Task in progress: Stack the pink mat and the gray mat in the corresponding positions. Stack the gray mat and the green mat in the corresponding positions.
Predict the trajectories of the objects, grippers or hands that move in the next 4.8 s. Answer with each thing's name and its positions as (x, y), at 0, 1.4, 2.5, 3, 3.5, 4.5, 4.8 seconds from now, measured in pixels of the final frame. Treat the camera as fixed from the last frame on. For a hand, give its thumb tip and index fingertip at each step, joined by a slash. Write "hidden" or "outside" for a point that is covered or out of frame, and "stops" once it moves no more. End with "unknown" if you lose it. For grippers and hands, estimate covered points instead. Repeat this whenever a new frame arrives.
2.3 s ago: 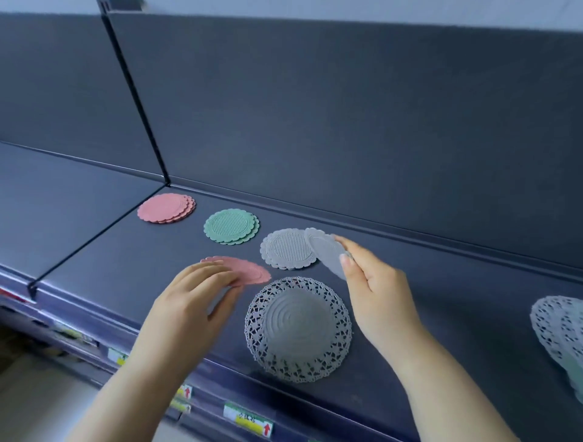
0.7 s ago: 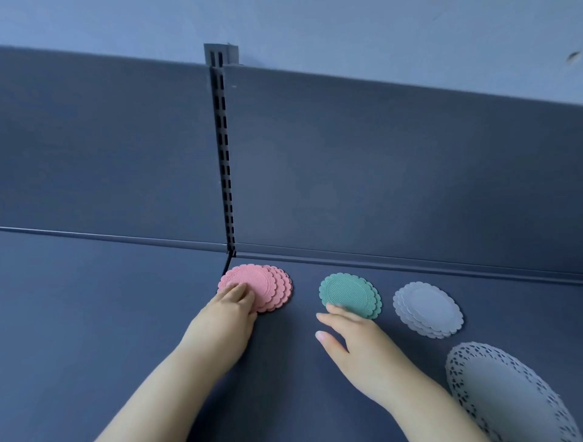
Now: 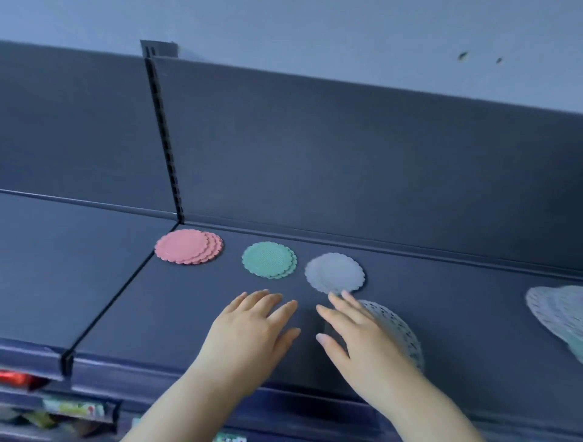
large gray lace mat: hidden outside outside outside outside (379, 318) (370, 335)
small green scalloped mat: hidden outside outside outside outside (512, 362) (477, 334)
left hand: (292, 330)/(288, 311) outside outside outside outside (353, 387)/(395, 343) (357, 373)/(393, 349)
right hand: (318, 325)/(312, 290) outside outside outside outside (537, 384)/(513, 354) (500, 349)/(478, 327)

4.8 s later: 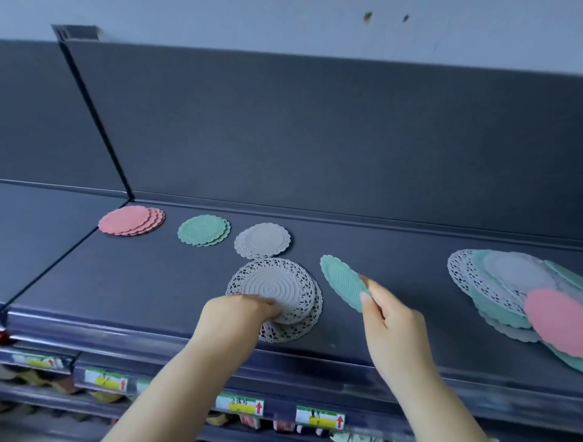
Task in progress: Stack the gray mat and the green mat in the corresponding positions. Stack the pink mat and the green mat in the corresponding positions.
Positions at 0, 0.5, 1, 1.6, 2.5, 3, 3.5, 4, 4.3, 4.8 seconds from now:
small green scalloped mat: (346, 283) (301, 251) (272, 237) (194, 229) stops
small green scalloped mat: (567, 274) (567, 274) (567, 274) (567, 274) (567, 274) (567, 274) (567, 274) (567, 274) (567, 274) (579, 275)
left hand: (251, 323)/(290, 302) (257, 306)/(270, 294) (222, 263)/(227, 264) (121, 232)/(135, 237) (176, 264)/(190, 263) (333, 359)/(337, 340) (378, 339)/(377, 321) (541, 340)/(524, 329) outside/(548, 332) outside/(564, 295)
right hand: (366, 296)/(348, 277) (322, 262)/(306, 243) (289, 245)/(274, 229) (187, 242)/(190, 231) (186, 265)/(198, 235) (369, 348)/(369, 316) (428, 348)/(424, 321) outside outside outside/(582, 282)

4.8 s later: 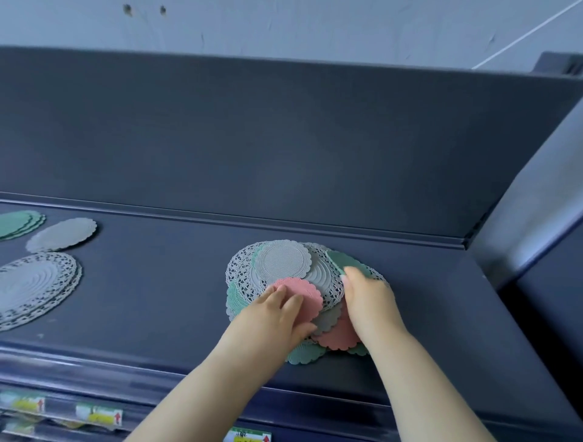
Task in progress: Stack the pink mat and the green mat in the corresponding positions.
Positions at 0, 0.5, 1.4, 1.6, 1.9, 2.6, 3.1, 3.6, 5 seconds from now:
small pink scalloped mat: (295, 301) (281, 280) outside outside outside outside outside outside outside
small green scalloped mat: (348, 264) (330, 252) (12, 270) outside (3, 254) (8, 208) (13, 221) (18, 219) (18, 219)
left hand: (316, 314)/(302, 283) (250, 304)/(293, 285) outside outside outside outside outside outside outside/(22, 342)
right hand: (348, 276)/(347, 271) (352, 272)/(342, 252) (26, 286)/(2, 265) outside (8, 260)/outside (13, 204)/outside outside/(5, 222) outside (2, 377)/(36, 331)

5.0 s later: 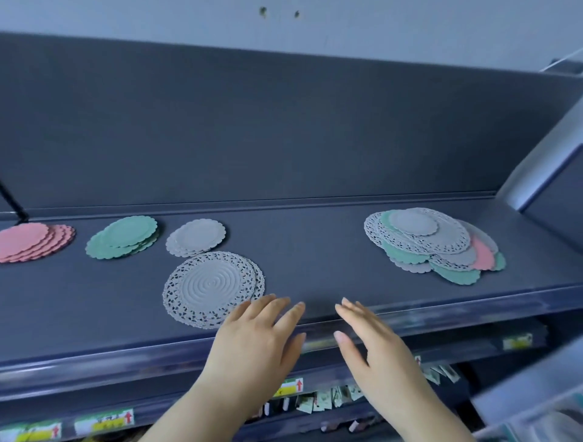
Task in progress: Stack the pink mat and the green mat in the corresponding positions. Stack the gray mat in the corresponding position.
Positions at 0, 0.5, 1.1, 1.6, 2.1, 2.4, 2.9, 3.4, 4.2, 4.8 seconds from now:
small gray scalloped mat: (414, 222) (414, 222) (414, 222) (413, 223) (402, 219) (397, 225) (390, 228) (286, 250) (196, 246) (123, 240)
large gray lace mat: (438, 232) (438, 232) (438, 232) (438, 232) (445, 229) (448, 221) (439, 206) (343, 222) (278, 225) (224, 267)
left hand: (299, 335)/(296, 315) (351, 239)/(344, 234) (391, 236)/(385, 235) (437, 244)/(422, 233) (403, 244)/(402, 227) (397, 245)/(397, 230) (392, 237)/(380, 230) (271, 262)/(268, 251) (173, 259)/(175, 252) (83, 248)/(96, 240)
right hand: (333, 332)/(328, 296) (390, 251)/(386, 229) (429, 221)/(421, 206) (451, 225)/(436, 216) (462, 245)/(441, 210) (467, 218)/(451, 218) (467, 206)/(451, 201) (377, 216)/(363, 204) (302, 217)/(290, 207) (175, 267)/(203, 278)

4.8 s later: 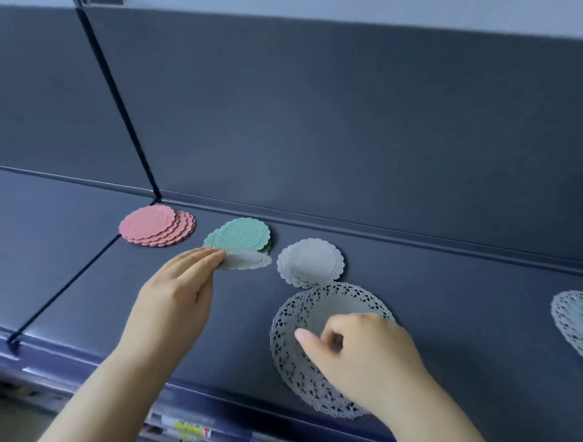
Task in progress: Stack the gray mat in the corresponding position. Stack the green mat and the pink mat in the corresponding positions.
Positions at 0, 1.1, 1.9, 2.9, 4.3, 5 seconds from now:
small gray scalloped mat: (241, 260) (306, 253) stops
left hand: (204, 267)/(217, 255) (274, 257)/(299, 255) (355, 327)/(355, 307) (490, 368)/(476, 345) outside outside
right hand: (298, 325)/(322, 339) (283, 301)/(282, 282) (402, 342)/(390, 306) outside/(571, 363) outside outside

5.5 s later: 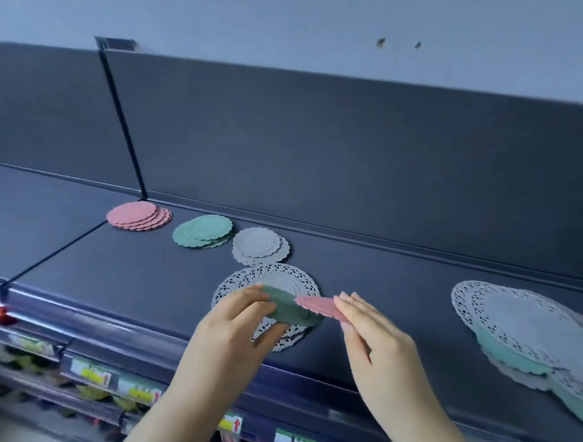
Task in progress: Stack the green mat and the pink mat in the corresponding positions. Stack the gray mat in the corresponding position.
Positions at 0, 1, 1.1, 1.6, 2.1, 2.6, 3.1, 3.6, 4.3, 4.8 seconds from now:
small green scalloped mat: (289, 306) (245, 247) (228, 238) (174, 204) (203, 227) stops
small pink scalloped mat: (324, 307) (280, 237) (260, 231) (200, 207) (203, 228) (118, 196) (135, 214) stops
left hand: (284, 320)/(272, 310) (236, 248)/(230, 248) (215, 236)/(212, 237) (155, 196)/(153, 201) (177, 232)/(189, 231) (77, 207)/(88, 214) (67, 216)/(86, 221) (105, 246)/(126, 242) (220, 362)/(234, 341) (272, 313)/(280, 300)
right hand: (343, 328)/(333, 297) (292, 246)/(284, 229) (270, 239)/(263, 220) (195, 216)/(198, 202) (195, 239)/(196, 220) (121, 195)/(121, 180) (102, 225)/(119, 205) (119, 246)/(142, 219) (277, 392)/(294, 346) (314, 332)/(324, 300)

